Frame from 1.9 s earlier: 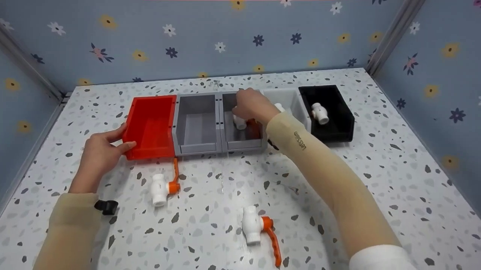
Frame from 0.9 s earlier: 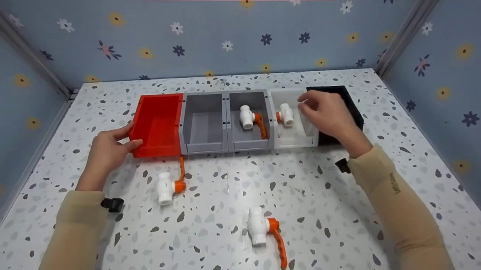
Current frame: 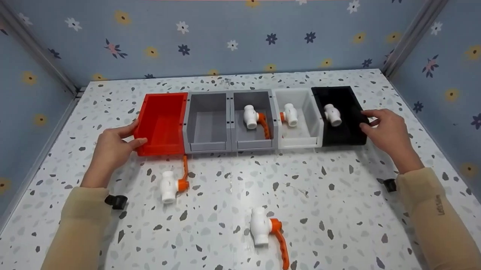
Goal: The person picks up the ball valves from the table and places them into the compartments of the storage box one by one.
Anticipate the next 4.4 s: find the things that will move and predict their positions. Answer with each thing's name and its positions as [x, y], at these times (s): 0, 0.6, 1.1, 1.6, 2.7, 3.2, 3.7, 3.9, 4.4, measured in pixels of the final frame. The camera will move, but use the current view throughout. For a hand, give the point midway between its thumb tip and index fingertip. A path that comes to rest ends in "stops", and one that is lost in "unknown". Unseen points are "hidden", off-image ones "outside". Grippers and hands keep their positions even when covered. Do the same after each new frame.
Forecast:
left hand: [137, 126] [138, 126] [140, 124] [164, 131] [243, 184] [258, 208] [257, 213] stops

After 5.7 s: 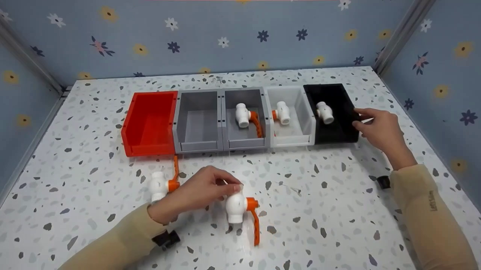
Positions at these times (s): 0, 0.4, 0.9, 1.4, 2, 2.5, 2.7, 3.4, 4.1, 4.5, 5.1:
white ball valve with orange handle: [240, 205] [234, 200] [236, 200] [235, 199] [223, 179] [211, 161] [206, 153] [193, 131] [194, 119] [196, 112] [198, 112]
left hand: [235, 185] [229, 182] [232, 196] [230, 195] [218, 175] [206, 158] [201, 151] [188, 127] [188, 115] [190, 109] [192, 107]

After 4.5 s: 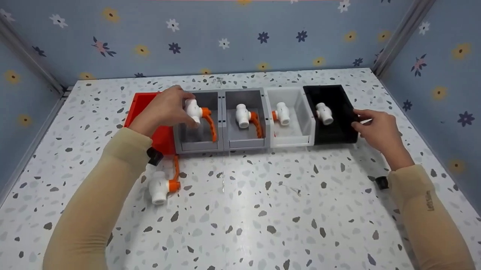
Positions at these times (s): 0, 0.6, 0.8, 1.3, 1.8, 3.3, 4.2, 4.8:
left hand: [191, 109] [193, 107] [195, 108] [197, 112] [195, 117] [202, 112] [180, 165] [169, 188]

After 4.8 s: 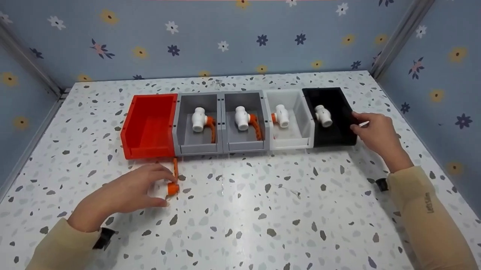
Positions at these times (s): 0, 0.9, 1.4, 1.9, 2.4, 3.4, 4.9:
white ball valve with orange handle: [161, 190] [161, 190] [161, 189] [160, 190] [157, 188] [138, 168] [142, 129]
left hand: [168, 192] [162, 193] [161, 193] [160, 192] [156, 191] [139, 167] [142, 128]

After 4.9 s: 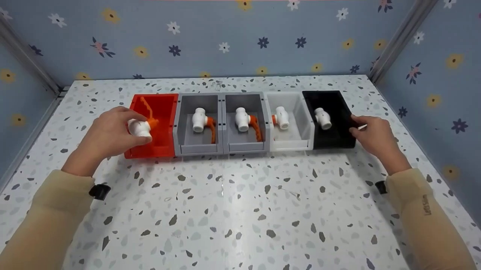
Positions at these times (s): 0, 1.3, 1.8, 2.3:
white ball valve with orange handle: [143, 128] [159, 130] [159, 132] [157, 134]
left hand: [143, 127] [157, 131] [155, 131] [160, 120]

